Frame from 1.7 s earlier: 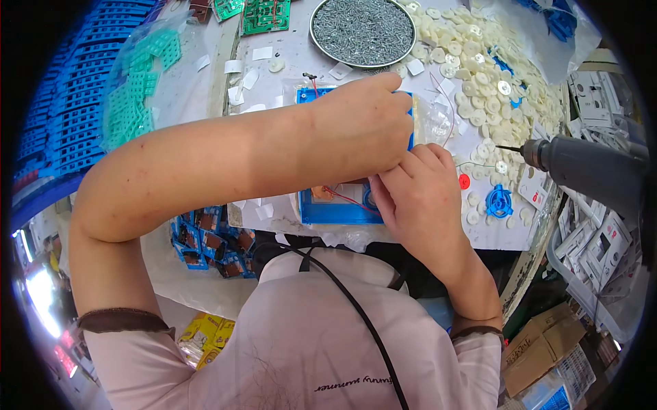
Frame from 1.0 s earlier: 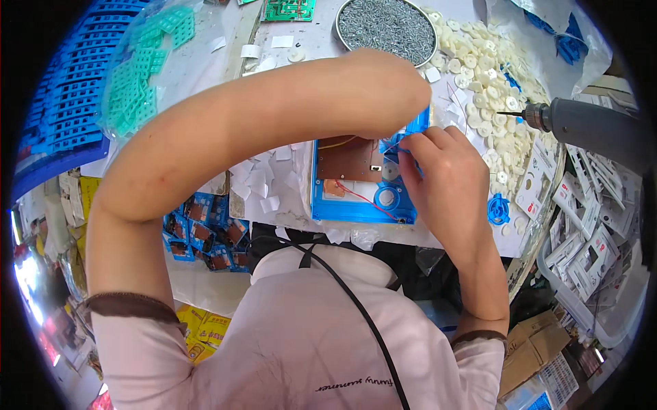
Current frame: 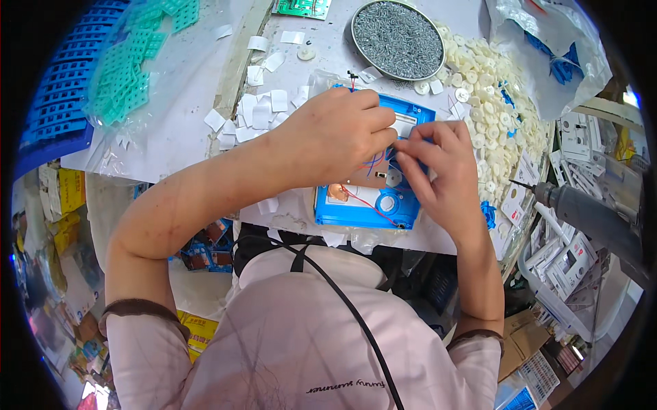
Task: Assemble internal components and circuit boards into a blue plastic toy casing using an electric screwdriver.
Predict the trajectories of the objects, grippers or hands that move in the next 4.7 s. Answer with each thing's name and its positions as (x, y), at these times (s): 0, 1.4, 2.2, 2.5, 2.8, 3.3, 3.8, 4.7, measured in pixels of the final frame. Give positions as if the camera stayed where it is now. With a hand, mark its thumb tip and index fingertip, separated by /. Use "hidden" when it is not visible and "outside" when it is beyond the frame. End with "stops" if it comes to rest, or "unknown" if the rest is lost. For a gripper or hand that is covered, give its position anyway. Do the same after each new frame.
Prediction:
black plastic housing: hidden hidden outside outside outside (425, 112) (380, 130) (386, 136)
small black switch with colored wires: (352, 76) (373, 86) (378, 133) (374, 138) (369, 127) (335, 121) (333, 121) (350, 107)
left hand: (358, 155)/(384, 137) (362, 94)/(357, 89) (363, 139)/(367, 131) (357, 148)/(364, 135) (358, 138)/(362, 128) (334, 130)/(333, 130) (330, 129)/(330, 130) (344, 118)/(341, 115)
right hand: (403, 159)/(403, 146) (408, 152)/(409, 127) (406, 81)/(400, 46) outside outside (444, 120)/(421, 77) (389, 143)/(387, 94) (410, 129)/(396, 118)

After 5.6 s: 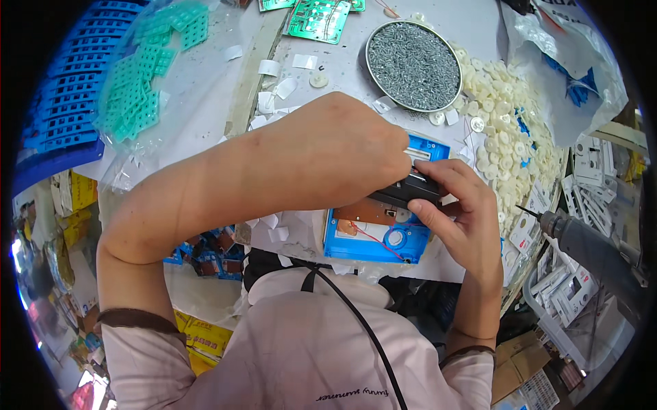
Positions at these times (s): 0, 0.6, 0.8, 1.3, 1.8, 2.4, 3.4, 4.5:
black plastic housing: (407, 190) (409, 191) (405, 193) (400, 189) (403, 201) (392, 200) (396, 200) (419, 207)
gray electric screwdriver: (595, 255) (595, 255) (595, 255) (595, 255) (595, 255) (595, 255) (595, 255) (567, 299)
small black switch with colored wires: (413, 168) hidden hidden hidden hidden hidden (403, 186) hidden
left hand: (367, 176)/(368, 165) (377, 193)/(368, 173) (377, 186)/(369, 169) (360, 179)/(362, 167) (373, 203)/(368, 179) (366, 203)/(370, 187) (386, 176)/(377, 168) (391, 214)/(405, 208)
right hand: (414, 204)/(419, 167) (409, 205)/(418, 167) (408, 204)/(417, 166) (409, 203)/(418, 166) (410, 208)/(399, 179) (422, 222)/(402, 192) (412, 216)/(421, 178) (550, 342)/(600, 281)

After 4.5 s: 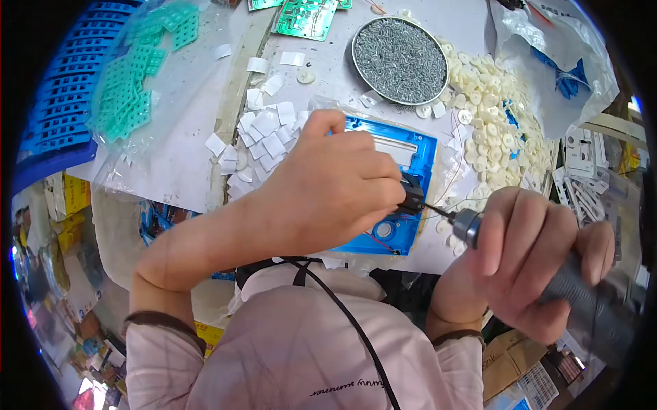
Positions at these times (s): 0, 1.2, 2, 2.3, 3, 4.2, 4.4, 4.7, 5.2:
black plastic housing: (404, 194) (389, 188) (384, 188) (391, 189) (395, 189) (390, 138) (390, 141) (389, 140) (384, 142)
gray electric screwdriver: (560, 282) (524, 250) (497, 270) (475, 283) (592, 247) (581, 237) stops
left hand: (378, 205)/(392, 198) (356, 212)/(369, 181) (363, 206)/(366, 179) (365, 205)/(359, 190) (361, 208)/(370, 179) (354, 191)/(369, 141) (353, 192)/(368, 143) (351, 189)/(369, 141) (395, 63)/(385, 58)
right hand: (544, 324)/(592, 259) (481, 276)/(513, 193) (391, 267)/(441, 193) (358, 258)/(413, 204) (593, 313)/(640, 256) (416, 163)/(410, 127) (410, 165)/(407, 133) (412, 166)/(407, 132) (610, 299)/(636, 268)

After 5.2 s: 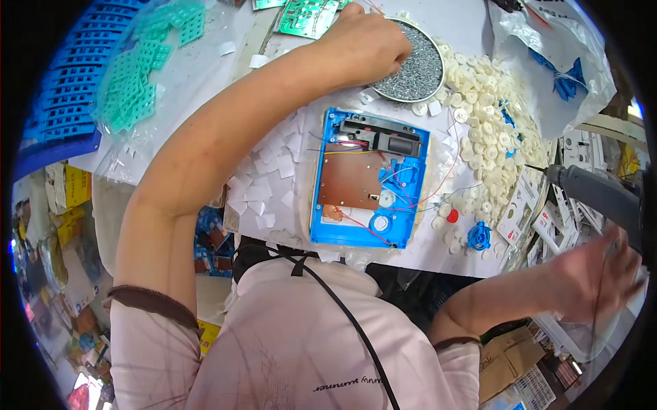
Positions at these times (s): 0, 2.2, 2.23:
black plastic housing: (380, 138) (397, 147) (398, 148)
left hand: (391, 61)/(382, 57) (375, 166)/(388, 135) (374, 169)/(388, 136)
right hand: (610, 295)/(635, 262) (578, 217)/(581, 112) (601, 250)/(614, 128)

